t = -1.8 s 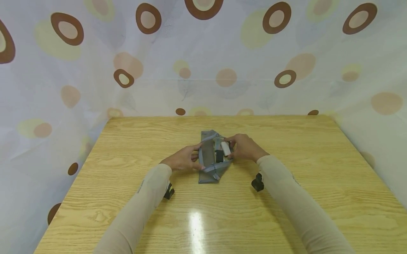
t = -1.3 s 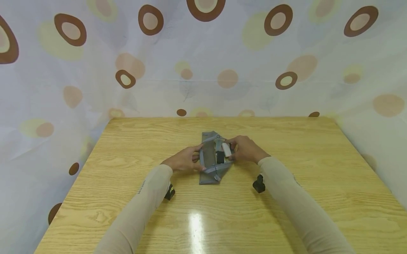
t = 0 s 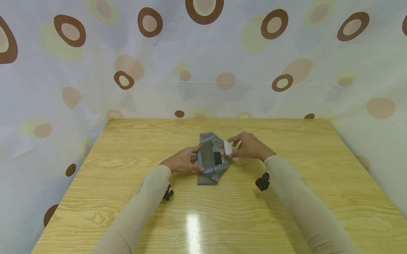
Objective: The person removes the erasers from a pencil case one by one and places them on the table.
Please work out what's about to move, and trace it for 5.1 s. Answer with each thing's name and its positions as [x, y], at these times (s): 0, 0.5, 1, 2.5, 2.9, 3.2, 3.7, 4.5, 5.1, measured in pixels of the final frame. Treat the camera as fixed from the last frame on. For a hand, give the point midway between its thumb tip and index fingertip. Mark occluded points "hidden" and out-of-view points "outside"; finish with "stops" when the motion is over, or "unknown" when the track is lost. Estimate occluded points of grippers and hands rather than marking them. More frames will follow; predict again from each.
large white eraser: [228, 148] [243, 145] [260, 144] [277, 151] [278, 152] stops
right hand: [232, 148] [247, 145] [262, 144] [277, 154] [279, 154] [279, 153] [279, 154] [280, 151] [270, 146]

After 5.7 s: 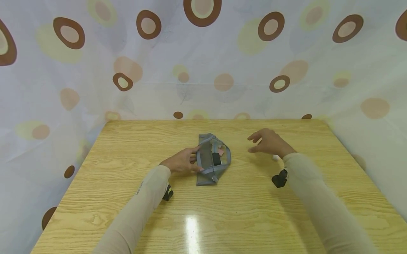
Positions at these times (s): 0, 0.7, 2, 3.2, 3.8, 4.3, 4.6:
right hand: [251, 144] [237, 148] [223, 156] stops

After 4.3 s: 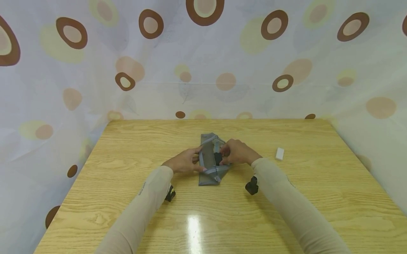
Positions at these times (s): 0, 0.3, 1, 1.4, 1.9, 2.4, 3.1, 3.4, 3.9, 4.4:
black eraser: [218, 158] [218, 158] [219, 157] [221, 155] [228, 150] [236, 146] [249, 142] [253, 142] [260, 143] [266, 145]
right hand: [224, 159] [224, 158] [225, 156] [226, 155] [234, 150] [241, 145] [253, 143] [257, 143] [264, 143] [269, 145]

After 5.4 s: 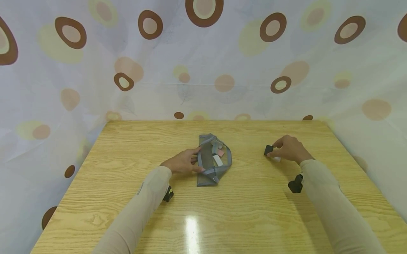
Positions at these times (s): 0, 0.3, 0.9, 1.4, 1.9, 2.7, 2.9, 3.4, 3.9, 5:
right hand: [272, 150] [272, 150] [272, 151] [273, 152] [272, 152] [272, 152] [272, 152] [271, 146] [258, 143] [235, 150]

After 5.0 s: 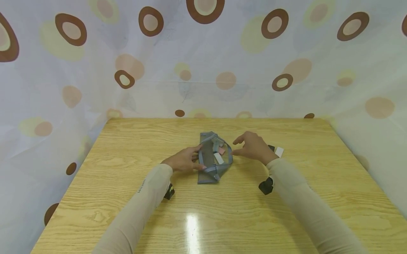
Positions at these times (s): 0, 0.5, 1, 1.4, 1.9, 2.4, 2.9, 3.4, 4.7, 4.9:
right hand: [236, 148] [229, 152] [225, 157] [224, 159] [225, 162] [225, 163] [226, 162] [224, 162] [224, 157] [225, 156]

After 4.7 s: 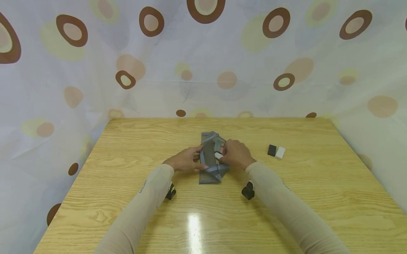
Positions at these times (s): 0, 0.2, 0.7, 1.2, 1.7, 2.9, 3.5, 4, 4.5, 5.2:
small white eraser: [219, 156] [219, 156] [220, 155] [223, 153] [228, 150] [254, 146] [258, 150] [259, 152] stops
right hand: [225, 157] [226, 156] [228, 155] [231, 153] [236, 151] [260, 148] [264, 153] [265, 155] stops

